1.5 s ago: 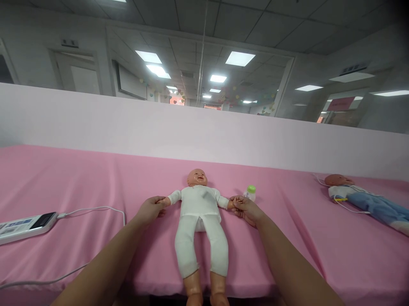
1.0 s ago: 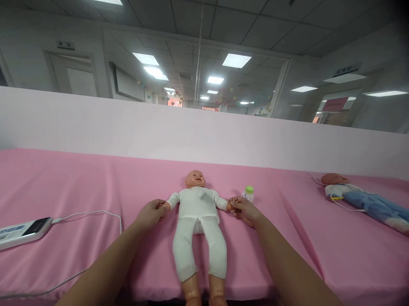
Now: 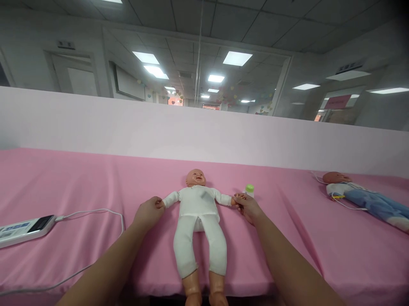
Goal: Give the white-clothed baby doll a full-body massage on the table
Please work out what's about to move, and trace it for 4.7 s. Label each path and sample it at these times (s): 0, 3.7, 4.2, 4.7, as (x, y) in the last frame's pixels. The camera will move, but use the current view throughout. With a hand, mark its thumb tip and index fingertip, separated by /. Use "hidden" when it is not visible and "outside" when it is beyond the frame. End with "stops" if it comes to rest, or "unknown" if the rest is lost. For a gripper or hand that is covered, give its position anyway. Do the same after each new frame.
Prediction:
white-clothed baby doll: (199, 210) (198, 204) (192, 211) (207, 207)
right hand: (233, 198)/(235, 197) (209, 198)/(206, 192) (225, 189)/(227, 194) (216, 190)/(213, 185)

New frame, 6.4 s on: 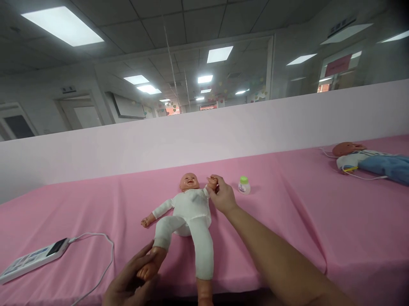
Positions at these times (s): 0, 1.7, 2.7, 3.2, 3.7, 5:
left hand: (156, 275)/(153, 252) (168, 282)/(165, 257) (156, 294)/(155, 276) (161, 301)/(160, 282) (179, 254)/(175, 237) (166, 305)/(171, 282)
right hand: (209, 188)/(211, 176) (203, 197)/(200, 184) (223, 189)/(227, 184) (223, 187)/(228, 180) (202, 203)/(196, 194) unknown

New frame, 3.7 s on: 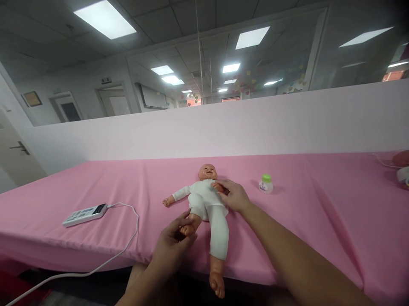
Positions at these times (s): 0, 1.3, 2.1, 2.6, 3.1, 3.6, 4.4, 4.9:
left hand: (197, 232)/(193, 218) (184, 270)/(189, 254) (204, 232)/(202, 217) (188, 261)/(189, 245) (189, 261)/(189, 247) (206, 205)/(204, 196) (177, 269)/(184, 252) (164, 284)/(174, 260)

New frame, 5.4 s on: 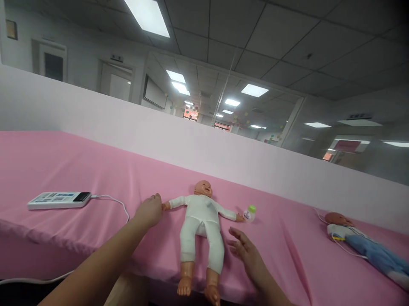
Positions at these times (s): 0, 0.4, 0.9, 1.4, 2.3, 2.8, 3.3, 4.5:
left hand: (160, 211)/(159, 205) (168, 206)/(165, 204) (167, 205)/(162, 207) (187, 190)/(185, 190) (187, 186)/(186, 188) (185, 185)/(184, 188) (202, 206)/(203, 205) (196, 195)/(194, 196)
right hand: (236, 241)/(231, 230) outside/(216, 259) unknown

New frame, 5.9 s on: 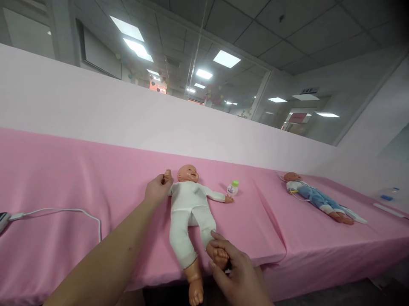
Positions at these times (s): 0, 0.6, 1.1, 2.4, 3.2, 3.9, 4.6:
left hand: (172, 178)/(169, 184) (180, 185)/(179, 185) (158, 178)/(158, 182) (183, 193)/(182, 190) (163, 179)/(162, 183) (184, 189)/(182, 187) (174, 182)/(172, 186)
right hand: (214, 264)/(210, 246) (197, 235)/(192, 220) (217, 276)/(213, 252) (192, 215)/(191, 200) (214, 255)/(209, 240) (202, 211)/(202, 197) (213, 249)/(209, 234)

